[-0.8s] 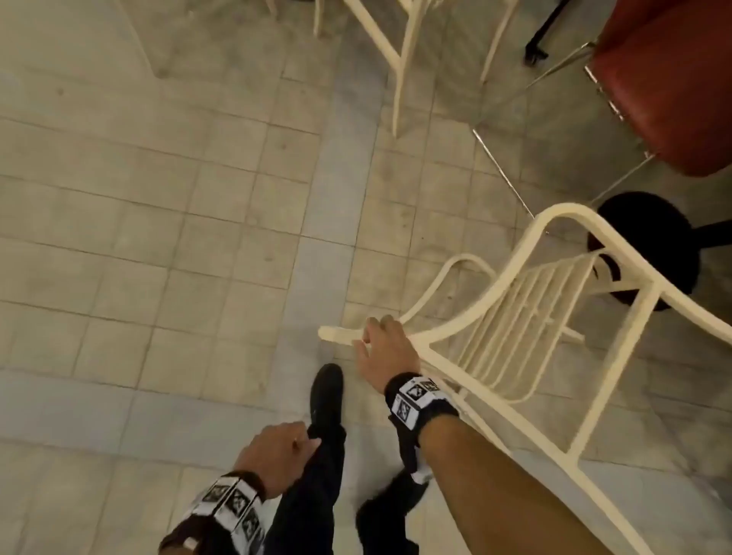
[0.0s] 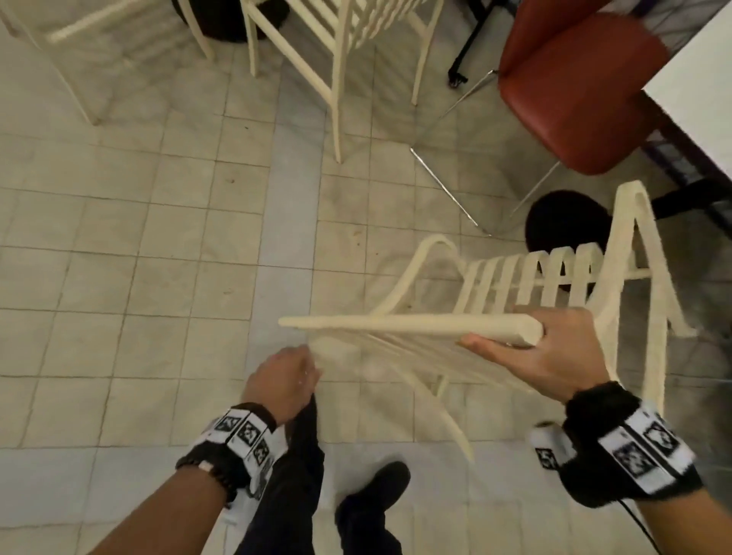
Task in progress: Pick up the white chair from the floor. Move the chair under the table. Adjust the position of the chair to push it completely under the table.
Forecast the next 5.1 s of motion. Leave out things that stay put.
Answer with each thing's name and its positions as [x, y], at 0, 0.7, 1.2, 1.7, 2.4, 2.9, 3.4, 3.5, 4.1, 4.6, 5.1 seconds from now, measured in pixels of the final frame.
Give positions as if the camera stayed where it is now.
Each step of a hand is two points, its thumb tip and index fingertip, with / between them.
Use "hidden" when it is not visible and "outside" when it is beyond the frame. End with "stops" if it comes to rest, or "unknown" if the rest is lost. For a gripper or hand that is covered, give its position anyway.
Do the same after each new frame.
white slatted armchair: [509, 311] outside outside outside outside outside outside outside outside outside outside
left hand: [324, 371]/[311, 378] [567, 447]/[570, 437] [609, 492]/[605, 466] [594, 487]/[590, 465] [568, 380]/[542, 372] [635, 274]/[616, 286] [720, 262]/[681, 253] outside/[698, 291] [700, 313]/[682, 302] [671, 320]/[658, 306] [691, 310]/[674, 299]
right hand: [473, 338]/[504, 347] outside outside outside outside outside outside outside outside outside outside

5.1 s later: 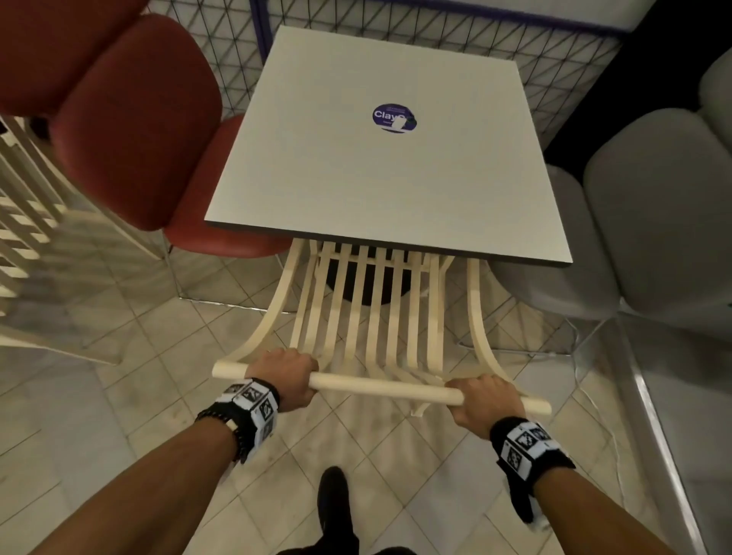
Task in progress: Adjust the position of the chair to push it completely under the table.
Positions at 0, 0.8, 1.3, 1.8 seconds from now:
white slatted armchair: [366, 334] [374, 334] [372, 338] [387, 361]
left hand: [315, 387]/[313, 375] [320, 389]/[317, 375] [320, 388]/[315, 380] [318, 452]/[311, 395]
right hand: [451, 401]/[448, 393] [459, 401]/[456, 392] [456, 397]/[456, 390] [460, 469]/[478, 409]

